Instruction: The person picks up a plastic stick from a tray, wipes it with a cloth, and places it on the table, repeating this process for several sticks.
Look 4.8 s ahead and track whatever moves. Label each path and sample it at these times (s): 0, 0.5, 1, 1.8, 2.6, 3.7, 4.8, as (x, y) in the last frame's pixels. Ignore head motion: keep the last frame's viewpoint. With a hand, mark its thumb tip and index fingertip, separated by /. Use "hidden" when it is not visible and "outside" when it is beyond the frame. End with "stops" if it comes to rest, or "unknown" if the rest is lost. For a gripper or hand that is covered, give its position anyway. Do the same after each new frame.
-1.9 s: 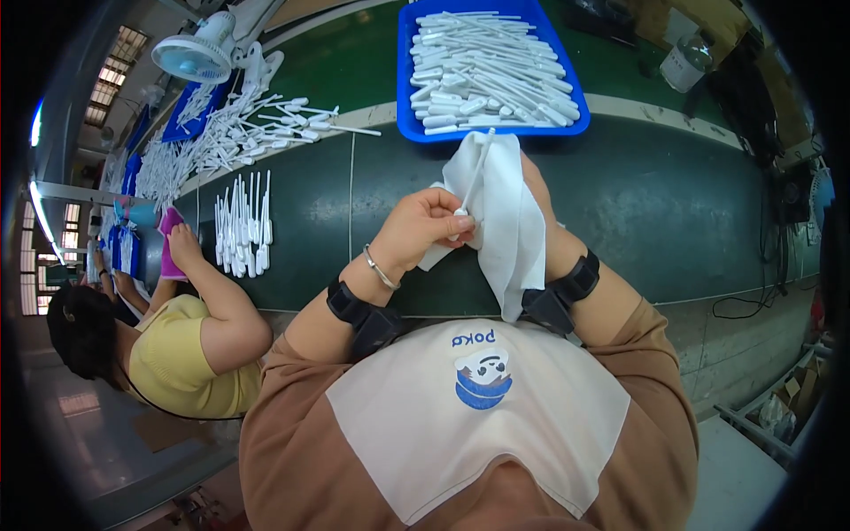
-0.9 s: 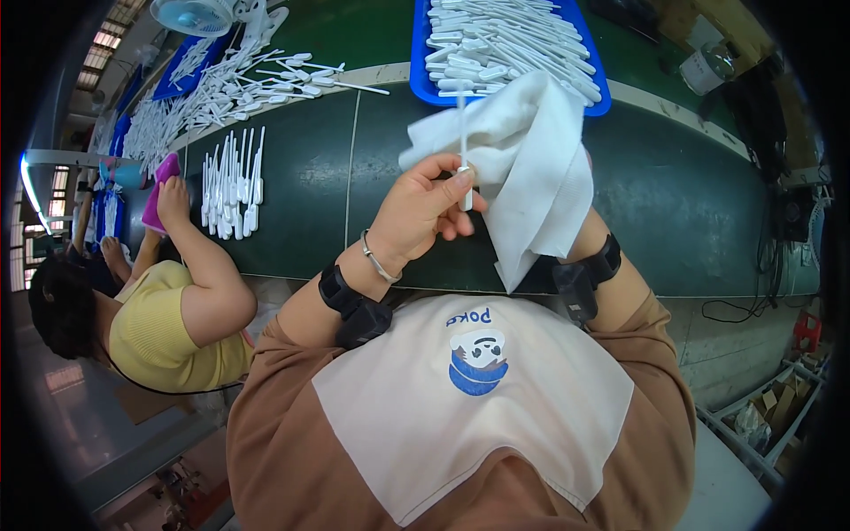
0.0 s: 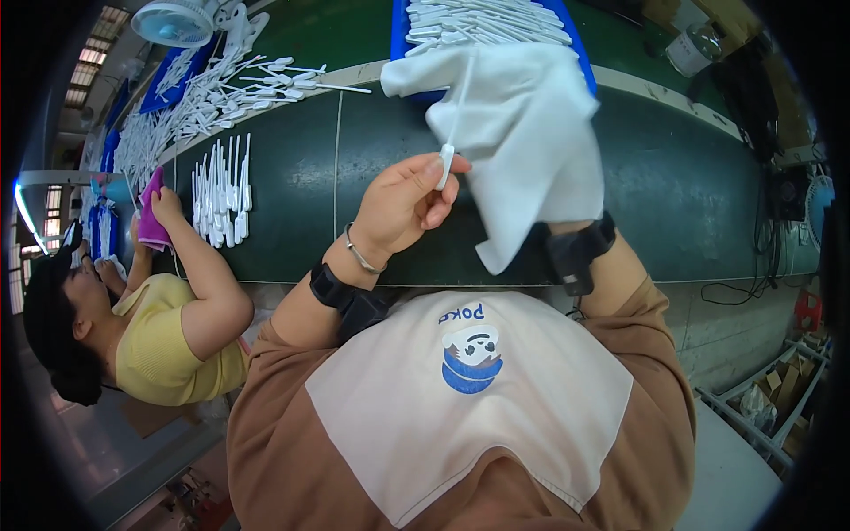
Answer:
white cloth: (521, 133) (553, 122) (463, 154) (486, 151) (465, 162) (458, 172) (460, 167)
white plastic stick: (454, 126) (474, 162) (460, 155) (440, 145) hidden hidden hidden
left hand: (443, 168)/(461, 173) (445, 200)/(461, 212) (423, 142)/(426, 134) (403, 129)/(416, 135) (494, 21)/outside (518, 66)/(541, 45) (504, 25)/(519, 4)
right hand: (503, 140)/(485, 127) (557, 97)/(535, 85) (454, 145)/(443, 114) (485, 123)/(465, 109) (476, 115)/(455, 113) (464, 137)/(451, 141) (464, 139)/(449, 138)

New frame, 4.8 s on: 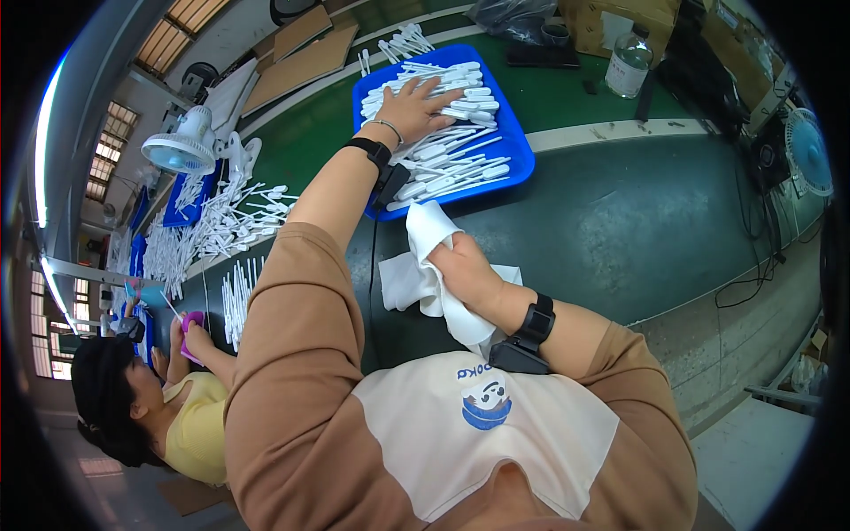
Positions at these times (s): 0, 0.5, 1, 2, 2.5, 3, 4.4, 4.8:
white cloth: (429, 272) (430, 271) (427, 271) (427, 274) (449, 267) (447, 258) (442, 245) (480, 216)
white plastic stick: hidden hidden hidden (305, 200) (286, 218) (403, 242) (428, 281) (451, 254)
pile of white plastic sticks: (436, 130) (431, 129) (432, 129) (381, 171) stops
left hand: (451, 120)/(460, 94) (446, 118)/(450, 84) (443, 126)/(442, 89) (301, 209)/(306, 199) (299, 250)/(310, 236) (410, 273)/(421, 278) (417, 272)/(442, 282) (428, 274)/(443, 279)
right hand: (426, 248)/(417, 248) (425, 247)/(414, 247) (423, 247)/(413, 246) (433, 236)/(410, 228) (462, 231)/(437, 212) (447, 221)/(416, 241) (460, 225)/(441, 211) (489, 202)/(482, 183)

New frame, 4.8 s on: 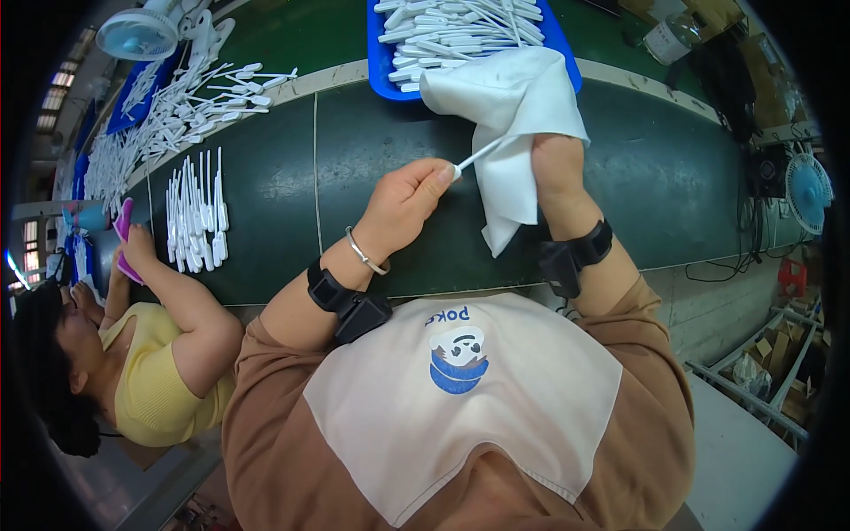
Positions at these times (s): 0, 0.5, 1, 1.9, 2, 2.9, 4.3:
white cloth: (515, 119) (493, 130) (455, 171) (452, 183) (446, 190) (468, 178) (460, 183)
white plastic stick: (478, 154) (456, 110) (385, 136) (384, 151) (374, 147) (428, 42) hidden
left hand: (448, 174)/(459, 182) (438, 170)/(424, 118) (397, 139)/(406, 118) (365, 134)/(381, 146) (344, 132)/(360, 140) (421, 34)/(435, 38) (253, 115)/(258, 124)
right hand: (533, 107)/(523, 86) (500, 114)/(480, 92) (429, 172)/(411, 131) (453, 178)/(435, 147) (457, 164)/(437, 138) (474, 133)/(447, 131) (467, 137)/(440, 132)

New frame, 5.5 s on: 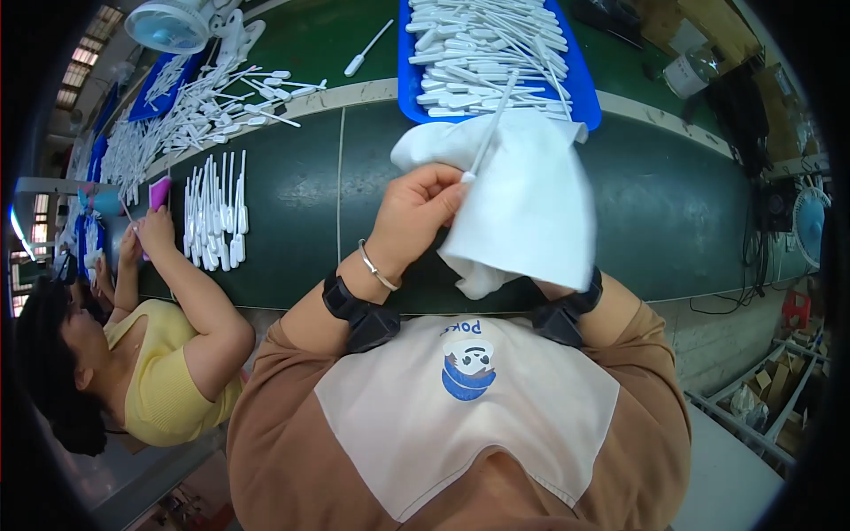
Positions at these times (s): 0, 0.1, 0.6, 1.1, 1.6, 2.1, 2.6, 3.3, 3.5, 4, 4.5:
white cloth: (515, 192) (500, 191) (557, 165) (559, 170) (567, 168) (555, 167) (523, 178) (498, 204) (503, 206) (499, 206) (507, 204)
white plastic stick: (490, 130) (495, 139) (512, 169) (508, 190) (534, 178) (532, 173) (499, 99) (426, 166) (425, 175) (440, 194) (407, 162)
left hand: (466, 189)/(474, 183) (471, 190)/(472, 186) (481, 197)/(487, 202) (482, 196)/(498, 218) (485, 202)/(492, 201) (495, 218)/(492, 217) (469, 186)/(473, 181) (431, 157)/(441, 162) (439, 171)/(448, 174) (451, 195)/(458, 192) (386, 150)/(402, 150)
right hand: (498, 185)/(488, 154) (480, 205)/(471, 172) (549, 161)/(533, 141) (573, 150)/(557, 131) (608, 140)/(580, 116) (599, 138)/(567, 118) (484, 179)/(485, 159) (461, 192)/(452, 175) (464, 209)/(449, 185) (458, 194)/(453, 177) (482, 190)/(468, 160)

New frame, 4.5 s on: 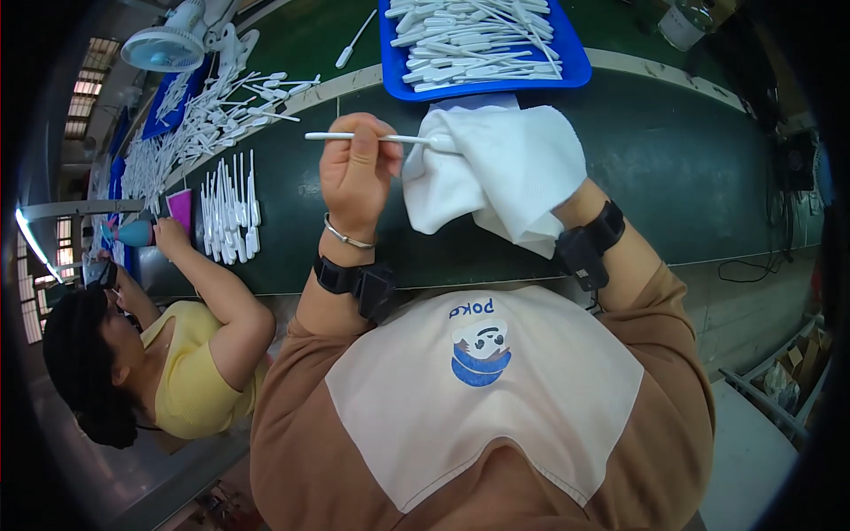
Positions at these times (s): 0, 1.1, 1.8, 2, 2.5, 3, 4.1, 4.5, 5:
white cloth: (498, 169) (504, 150) (493, 157) (494, 155) (500, 164) (500, 161) (520, 127) (497, 150) (560, 117)
white plastic stick: (388, 138) (459, 24) hidden hidden hidden hidden hidden hidden hidden
white plastic stick: (355, 40) (355, 40) (355, 40) (355, 40) (355, 40) (339, 32) (480, 153) (485, 147) (491, 139)
left hand: (365, 129)/(381, 127) (456, 19)/(469, 20) (550, 31)/(540, 27) (535, 21)/(528, 21) (481, 16)/(503, 2) (341, 50)/(333, 55) (475, 177)/(463, 176) (470, 173)/(460, 177) (461, 171)/(449, 168)
right hand: (471, 157)/(452, 129) (503, 97)/(490, 90) (467, 125)/(456, 112) (476, 119)/(468, 103) (480, 126)/(474, 116) (498, 105)/(490, 102) (497, 149)/(493, 123) (474, 164)/(474, 126) (584, 100)/(572, 77)

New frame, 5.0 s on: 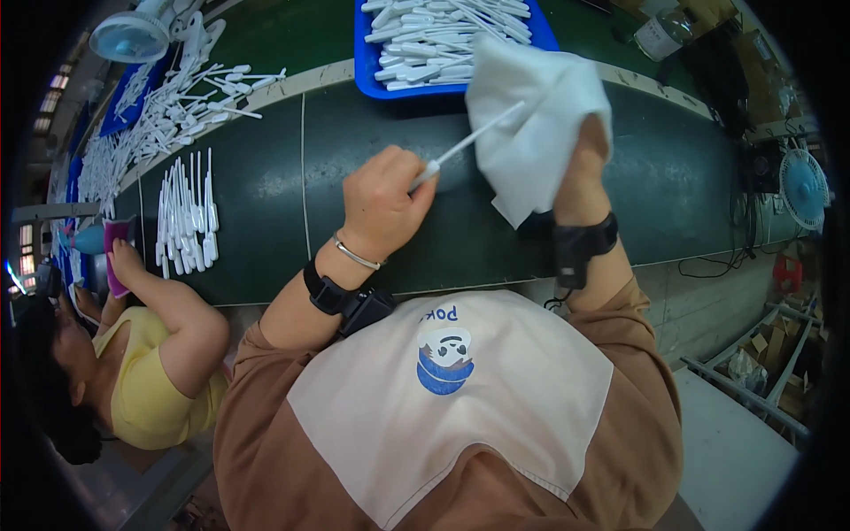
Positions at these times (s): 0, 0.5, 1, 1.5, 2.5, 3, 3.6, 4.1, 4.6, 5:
white cloth: (534, 122) (472, 141) (480, 141) (453, 178) (479, 159) (465, 160) (483, 156) (458, 160) (450, 164) (454, 170)
white plastic stick: (465, 142) (434, 137) (399, 133) (360, 130) (337, 131) (401, 136) (492, 144) hidden hidden hidden
left hand: (432, 174)/(421, 171) (443, 177)/(431, 174) (440, 163)/(443, 150) (381, 130)/(394, 127) (308, 124)/(322, 120) (337, 119)/(339, 117) (399, 116)/(399, 118) (443, 24)/(440, 22) (480, 60)/(476, 35) (297, 49)/(300, 40)
right hand: (560, 106)/(548, 82) (445, 158)/(448, 118) (455, 152)/(457, 115) (408, 180)/(399, 148) (453, 153)/(446, 130) (444, 151)/(439, 129) (467, 129)/(458, 120) (438, 136)/(439, 130) (433, 147)/(435, 136) (446, 123)/(433, 116)

